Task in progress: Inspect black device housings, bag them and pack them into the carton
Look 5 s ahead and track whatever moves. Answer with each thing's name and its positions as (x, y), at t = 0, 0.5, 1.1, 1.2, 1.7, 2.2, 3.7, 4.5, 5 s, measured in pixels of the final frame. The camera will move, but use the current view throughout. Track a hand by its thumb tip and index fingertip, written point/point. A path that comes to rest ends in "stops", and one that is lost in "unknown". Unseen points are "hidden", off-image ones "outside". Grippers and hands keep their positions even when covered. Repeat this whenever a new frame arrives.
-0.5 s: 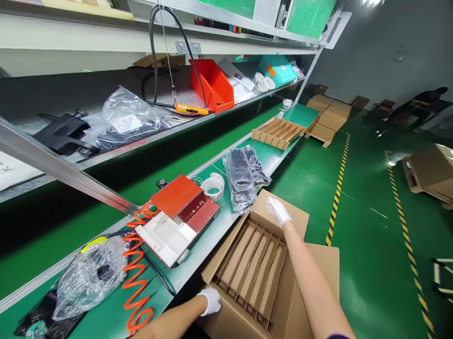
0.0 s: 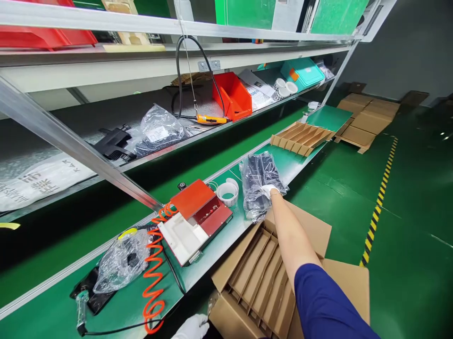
black housing in clear bag: (255, 185) (260, 188) (241, 264) (238, 268) (223, 258) (209, 259) (191, 327) (196, 324) (185, 320)
right hand: (269, 174)/(266, 181) (267, 214)/(271, 220) (272, 331)/(274, 309) (265, 337)/(273, 295) (247, 332)/(257, 311) outside/(249, 319) outside outside outside

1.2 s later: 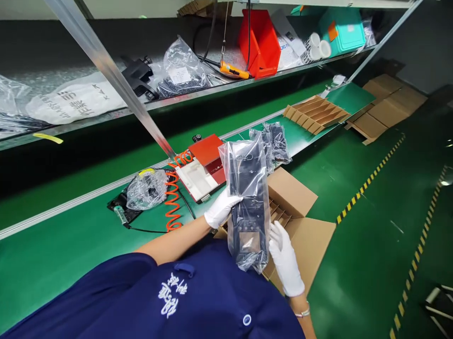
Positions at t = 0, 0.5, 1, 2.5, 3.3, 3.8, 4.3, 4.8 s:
black housing in clear bag: (248, 202) (243, 188) (236, 183) (234, 207) (237, 206) (235, 199) (236, 202) (249, 207)
left hand: (245, 198)/(245, 182) (231, 159)/(236, 149) (227, 163)/(234, 151) (219, 188)/(231, 181) (225, 194)/(235, 186) (232, 187)/(240, 178) (227, 189)/(233, 178) (237, 181)/(242, 170)
right hand: (263, 239)/(267, 224) (252, 234)/(256, 231) (247, 235)/(251, 231) (271, 252)/(275, 245) (274, 256)/(277, 255) (277, 251)/(277, 249) (279, 254)/(277, 253) (283, 255)/(276, 246)

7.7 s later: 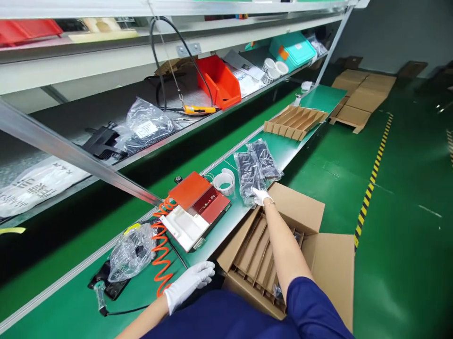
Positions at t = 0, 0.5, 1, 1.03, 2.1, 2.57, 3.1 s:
black housing in clear bag: (248, 176) (253, 196) (234, 235) (234, 235) (229, 228) (234, 278) (244, 251)
left hand: (218, 271)/(214, 270) (209, 243)/(210, 238) (208, 243)/(216, 207) (207, 244)/(216, 208) (214, 254)/(217, 236) unknown
right hand: (255, 184)/(256, 188) (259, 222)/(263, 222) (256, 300)/(259, 287) (255, 303)/(259, 288) (270, 335)/(280, 329) outside (280, 319)/(284, 296)

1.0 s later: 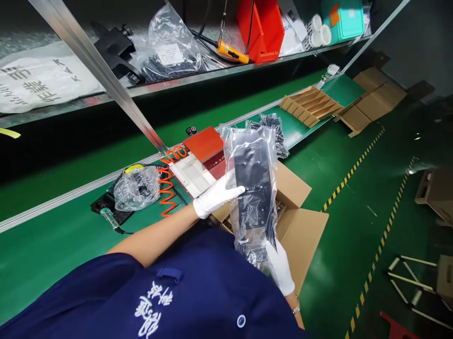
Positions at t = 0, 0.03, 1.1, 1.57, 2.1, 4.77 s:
black housing in clear bag: (253, 191) (253, 191) (254, 184) (246, 222) (249, 207) hidden
black housing in clear bag: hidden hidden hidden (259, 146) (259, 146) (275, 176)
left hand: (250, 189)/(250, 164) (250, 189)/(250, 164) (255, 197)/(251, 186) unknown
right hand: (264, 238)/(259, 233) (265, 239)/(259, 233) (277, 256)/(278, 256) (278, 270)/(286, 272) (271, 253)/(275, 241) (280, 219)/(275, 212)

